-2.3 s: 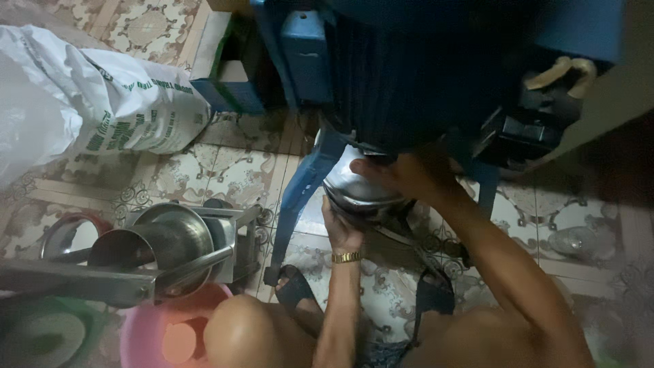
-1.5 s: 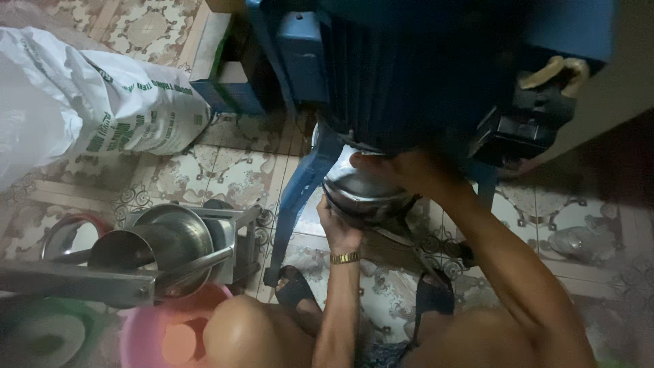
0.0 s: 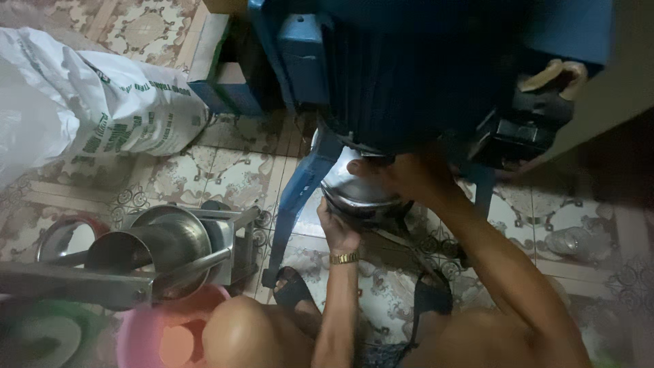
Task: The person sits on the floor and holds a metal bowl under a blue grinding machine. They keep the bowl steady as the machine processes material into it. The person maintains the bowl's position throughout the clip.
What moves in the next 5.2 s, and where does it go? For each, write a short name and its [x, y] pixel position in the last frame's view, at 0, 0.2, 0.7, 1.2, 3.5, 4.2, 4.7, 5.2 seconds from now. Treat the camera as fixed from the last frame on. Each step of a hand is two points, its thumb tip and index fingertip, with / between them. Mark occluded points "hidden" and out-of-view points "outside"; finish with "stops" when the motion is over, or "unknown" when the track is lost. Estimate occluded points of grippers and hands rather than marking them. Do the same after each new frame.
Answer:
right hand: [370, 162]/[378, 162] [369, 161]/[377, 160] [370, 160]/[377, 157] [370, 158]/[375, 153] [390, 160]/[370, 151] [362, 169]/[371, 173] [368, 165]/[375, 168] [368, 162]/[373, 166]

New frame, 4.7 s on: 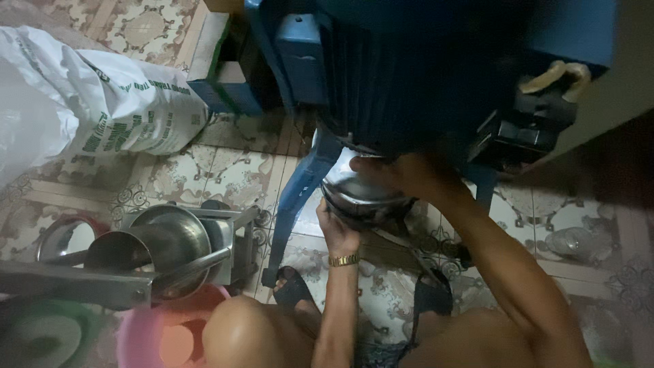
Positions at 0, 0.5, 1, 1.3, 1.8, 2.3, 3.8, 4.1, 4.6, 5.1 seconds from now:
right hand: [369, 165]/[376, 168] [369, 162]/[374, 166] [362, 166]/[368, 168] [361, 169]/[366, 172] [362, 169]/[366, 172] [363, 165]/[366, 167] [365, 160]/[364, 163] stops

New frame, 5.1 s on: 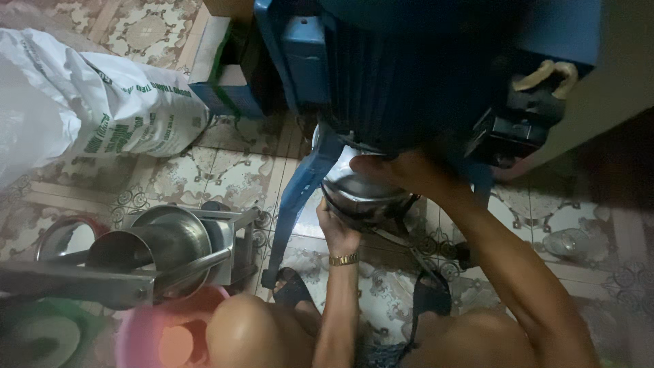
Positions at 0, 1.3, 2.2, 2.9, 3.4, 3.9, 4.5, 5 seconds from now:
right hand: [365, 158]/[361, 161] [360, 180]/[374, 133] [360, 184]/[398, 188] [359, 175]/[389, 175] [356, 172]/[380, 165] [362, 174]/[358, 172] [355, 176]/[382, 163] [356, 172]/[380, 145]

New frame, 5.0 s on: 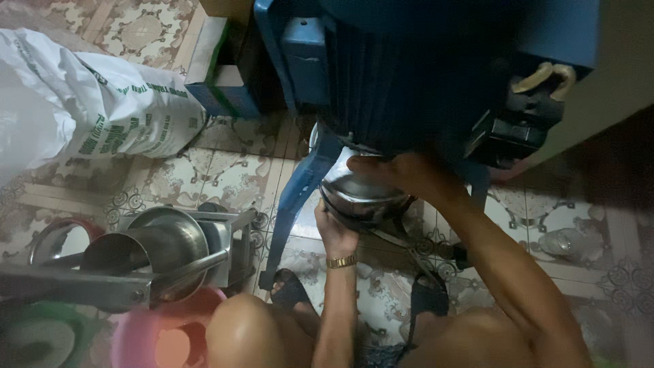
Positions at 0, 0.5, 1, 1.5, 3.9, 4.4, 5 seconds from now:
right hand: [354, 172]/[377, 146] [351, 176]/[372, 153] [352, 175]/[369, 157] [352, 177]/[375, 164] [354, 182]/[366, 131] [358, 184]/[373, 170] [356, 174]/[390, 169]

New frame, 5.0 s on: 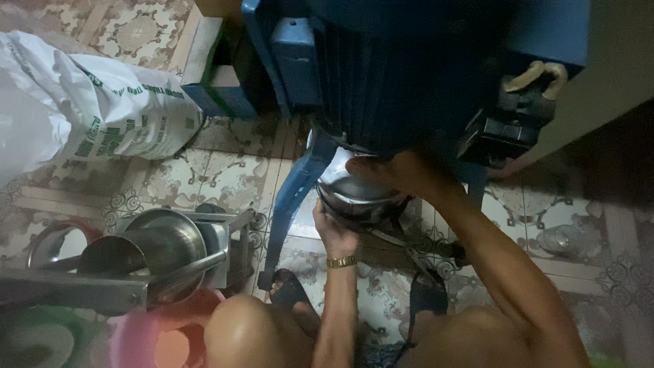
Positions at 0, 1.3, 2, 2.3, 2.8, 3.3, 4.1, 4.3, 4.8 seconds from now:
right hand: [354, 174]/[387, 168] [356, 175]/[364, 160] [364, 172]/[362, 157] [369, 167]/[365, 145] [358, 178]/[355, 161] [382, 158]/[367, 153] [360, 175]/[365, 154] [364, 176]/[367, 157] [397, 196]/[395, 182]

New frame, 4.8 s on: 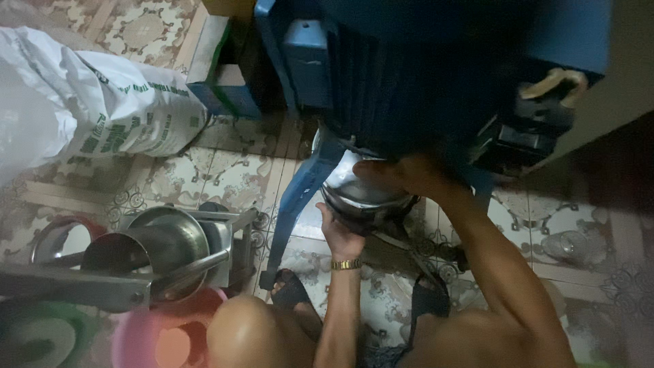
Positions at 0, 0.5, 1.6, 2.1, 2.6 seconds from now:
right hand: [402, 198]/[401, 184] [373, 179]/[374, 168] [376, 182]/[382, 166] [364, 184]/[370, 145] [364, 192]/[372, 166]

